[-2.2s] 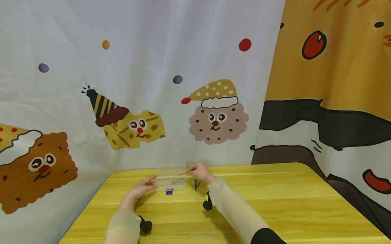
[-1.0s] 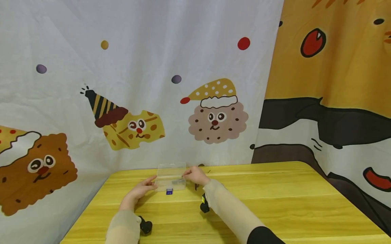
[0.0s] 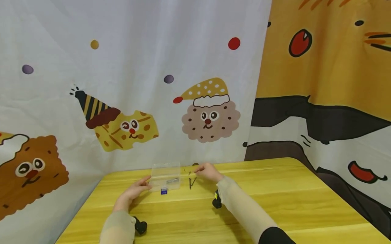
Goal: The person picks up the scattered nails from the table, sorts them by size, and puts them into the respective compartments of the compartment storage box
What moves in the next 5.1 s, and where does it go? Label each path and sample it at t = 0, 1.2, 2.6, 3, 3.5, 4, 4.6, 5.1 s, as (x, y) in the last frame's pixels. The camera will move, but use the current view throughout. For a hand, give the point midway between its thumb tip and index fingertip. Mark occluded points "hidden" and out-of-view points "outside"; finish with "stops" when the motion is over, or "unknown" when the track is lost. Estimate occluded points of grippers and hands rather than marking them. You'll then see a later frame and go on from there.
long dark nail: (194, 182) (197, 183) (198, 173) (198, 165) (195, 165) (186, 168) (176, 174) (173, 177)
right hand: (196, 174) (198, 182) (203, 175) (203, 168) (200, 167) (190, 170) (181, 175) (178, 178)

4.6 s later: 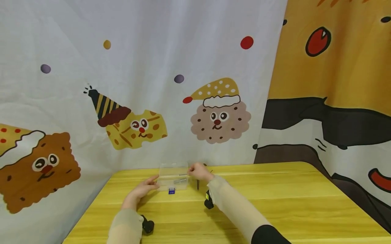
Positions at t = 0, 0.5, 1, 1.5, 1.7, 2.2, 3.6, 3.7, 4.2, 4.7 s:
right hand: (189, 175) (186, 179) (186, 180) (188, 178) (191, 175) (201, 175) (204, 183) (204, 183) (207, 184) (211, 185)

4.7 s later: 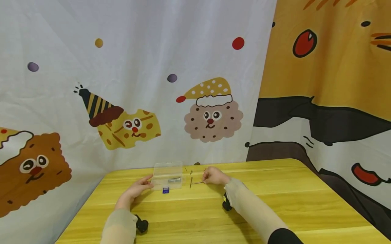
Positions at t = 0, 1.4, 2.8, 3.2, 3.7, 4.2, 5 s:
long dark nail: (198, 183) (205, 165) (186, 166) (177, 176) (175, 178) (175, 179) hidden
right hand: (204, 183) (211, 169) (190, 171) (184, 174) (179, 177) (180, 176) (193, 176)

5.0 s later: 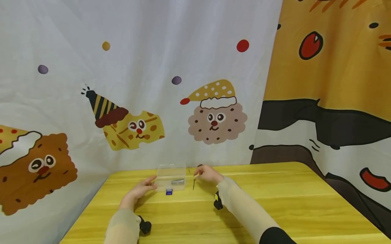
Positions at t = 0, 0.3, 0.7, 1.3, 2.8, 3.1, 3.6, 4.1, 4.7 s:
long dark nail: (194, 184) (194, 184) (194, 184) (195, 185) (201, 182) (202, 177) (199, 173) (192, 173) (182, 174)
right hand: (196, 177) (196, 179) (194, 181) (196, 182) (207, 183) (209, 179) (205, 173) (197, 173) (188, 175)

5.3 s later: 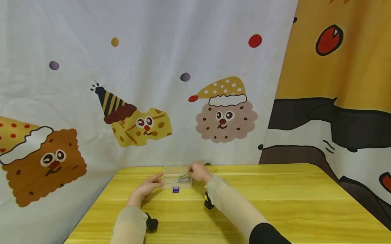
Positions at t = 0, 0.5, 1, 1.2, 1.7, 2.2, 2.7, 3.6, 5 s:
right hand: (189, 175) (190, 173) (202, 169) (206, 168) (215, 167) (220, 168) (218, 169) (218, 171) (218, 172)

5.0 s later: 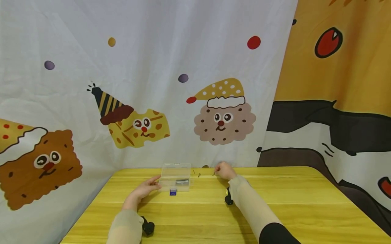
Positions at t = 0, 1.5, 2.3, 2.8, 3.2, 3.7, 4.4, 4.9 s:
short dark nail: (214, 174) (212, 171) (208, 170) (201, 172) (195, 175) (190, 180) (186, 182) (184, 187)
right hand: (216, 174) (213, 173) (208, 172) (202, 175) (196, 177) (190, 182) (187, 184) (190, 181)

